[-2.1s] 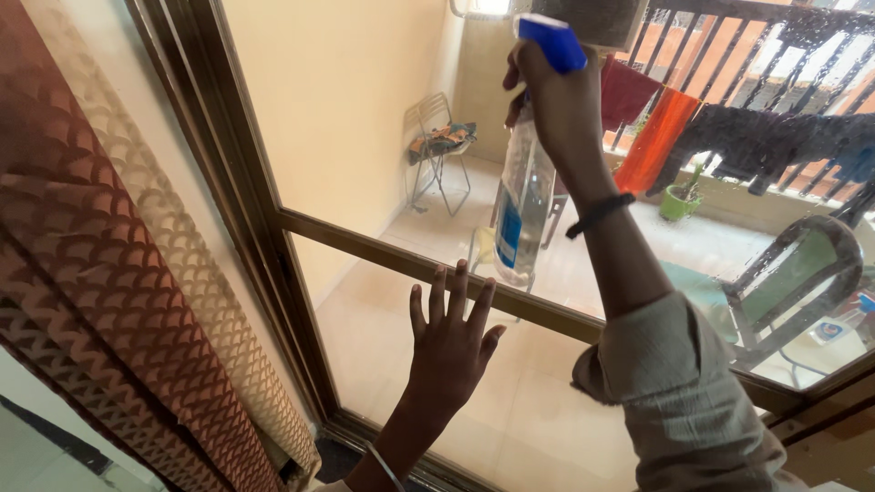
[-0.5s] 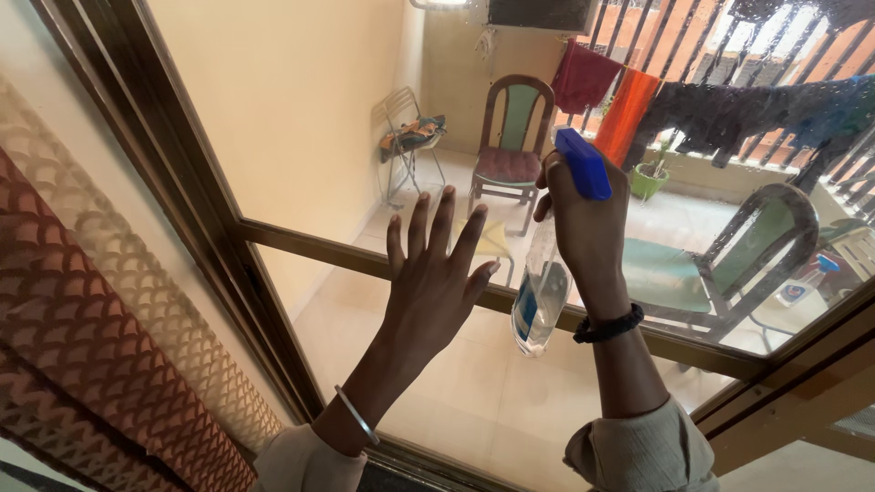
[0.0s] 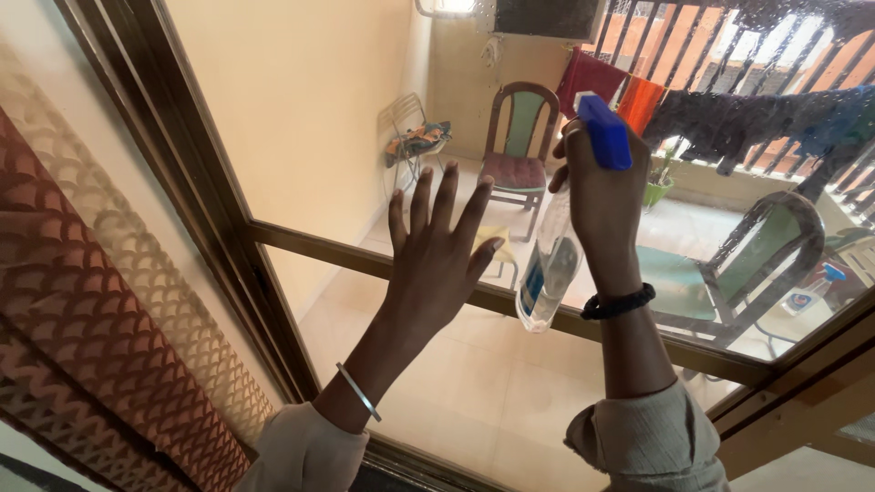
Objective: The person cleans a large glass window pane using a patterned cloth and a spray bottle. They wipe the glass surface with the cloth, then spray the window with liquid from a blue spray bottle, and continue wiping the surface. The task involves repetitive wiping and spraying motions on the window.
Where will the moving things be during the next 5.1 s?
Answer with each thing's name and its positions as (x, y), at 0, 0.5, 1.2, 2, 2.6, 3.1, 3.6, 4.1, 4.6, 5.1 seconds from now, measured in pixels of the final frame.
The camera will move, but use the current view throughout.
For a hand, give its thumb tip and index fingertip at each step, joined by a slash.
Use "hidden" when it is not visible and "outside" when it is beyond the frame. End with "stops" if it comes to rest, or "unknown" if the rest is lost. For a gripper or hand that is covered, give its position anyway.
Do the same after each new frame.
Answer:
clear spray bottle with blue nozzle: (559, 225) (630, 228) (610, 211) (451, 204) (566, 202) (663, 275) (735, 337) (774, 389) (785, 453) (804, 474)
left hand: (497, 242)/(484, 181) (552, 233)/(548, 165) (539, 236)/(533, 170) (424, 234)/(401, 179) (478, 242)/(462, 184) (556, 264)/(550, 208) (622, 292)/(622, 231) (640, 319)/(648, 259) (685, 370)/(692, 305) (730, 403)/(743, 334)
right hand: (575, 129)/(566, 134) (663, 118)/(647, 126) (631, 97)/(619, 109) (435, 100)/(434, 108) (588, 98)/(580, 113) (692, 174)/(678, 184) (778, 242)/(761, 246) (816, 301)/(803, 298) (836, 374)/(817, 370) (854, 405)/(851, 396)

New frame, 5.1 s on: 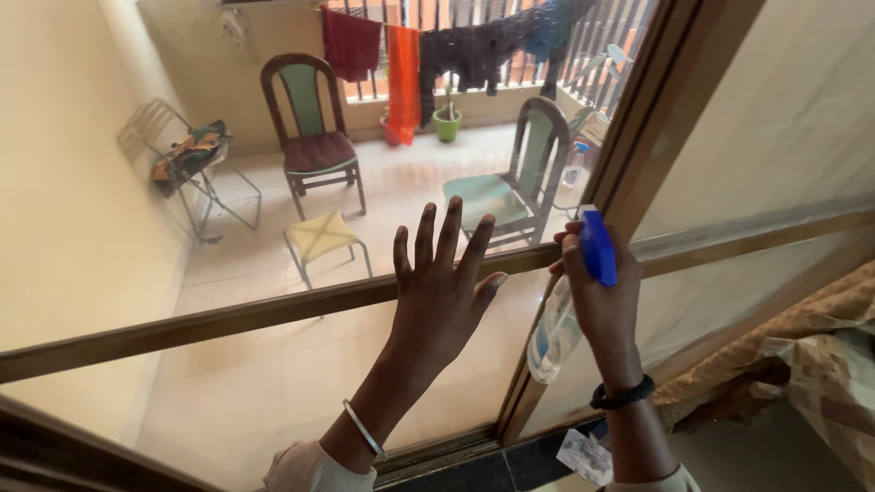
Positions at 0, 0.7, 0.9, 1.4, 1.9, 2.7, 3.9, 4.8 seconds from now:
clear spray bottle with blue nozzle: (563, 303) (618, 326) (638, 332) (679, 357) (724, 389) (826, 449) outside outside
left hand: (502, 278)/(488, 219) (579, 291)/(570, 231) (600, 297)/(589, 235) (638, 318)/(631, 256) (665, 331)/(663, 273) (778, 383)/(798, 324) outside outside
right hand: (571, 237)/(570, 231) (625, 265)/(622, 250) (647, 271)/(642, 256) (688, 298)/(682, 288) (743, 330)/(744, 318) (866, 389)/outside outside outside

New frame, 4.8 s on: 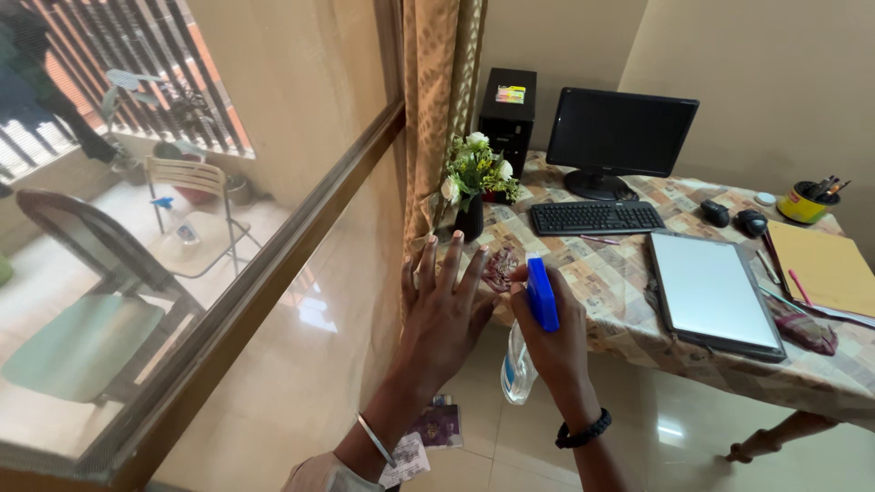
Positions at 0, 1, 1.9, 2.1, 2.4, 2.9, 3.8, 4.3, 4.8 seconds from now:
clear spray bottle with blue nozzle: (524, 342) (574, 294) (621, 259) (622, 248) (614, 229) (587, 205) (592, 185) (598, 181) (586, 192)
left hand: (496, 298)/(481, 247) (549, 259)/(536, 211) (590, 230)/(577, 190) (591, 220)/(580, 180) (581, 205)/(570, 167) (560, 182)/(552, 145) (569, 165)/(558, 133) (579, 163)/(566, 134) (566, 176)/(556, 148)
right hand: (517, 287)/(519, 275) (574, 248)/(577, 237) (620, 218)/(621, 207) (620, 208)/(621, 198) (612, 192)/(614, 181) (587, 172)/(592, 161) (589, 157)/(590, 150) (593, 156)/(594, 150) (580, 172)/(581, 165)

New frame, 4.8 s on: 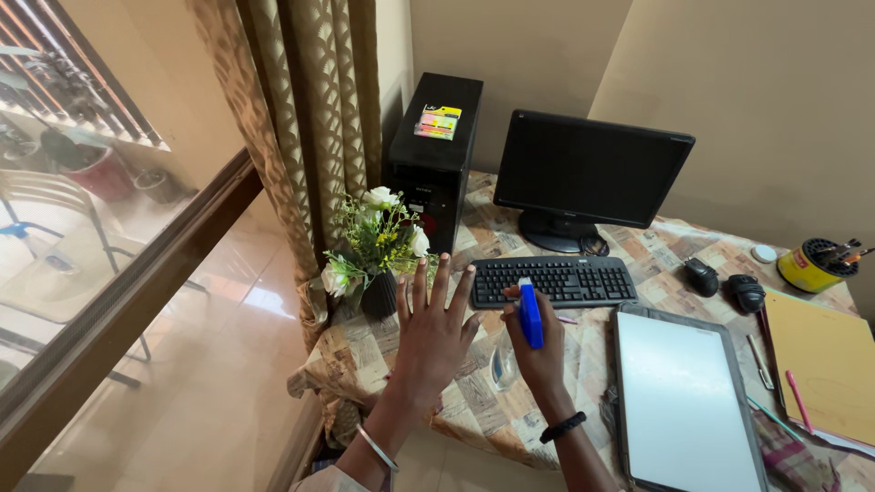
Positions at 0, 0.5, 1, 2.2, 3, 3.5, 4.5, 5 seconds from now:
clear spray bottle with blue nozzle: (513, 342) (499, 342) (490, 337) (489, 347) stops
maroon and white patterned cloth: (426, 374) (426, 374) (426, 374) (426, 374) (426, 374) (426, 374) (412, 357) (418, 359)
left hand: (480, 318)/(468, 268) (479, 315)/(473, 265) (482, 319)/(475, 278) (474, 335)/(468, 297) (447, 348)/(440, 314) (412, 347)/(403, 313) (388, 349)/(376, 315) (388, 345)/(376, 313)
right hand: (507, 307)/(512, 290) (496, 313)/(502, 298) (489, 321)/(495, 299) (486, 341)/(522, 312) (438, 389)/(451, 351) (419, 363)/(428, 325) (398, 374)/(404, 339) (414, 367)/(414, 341)

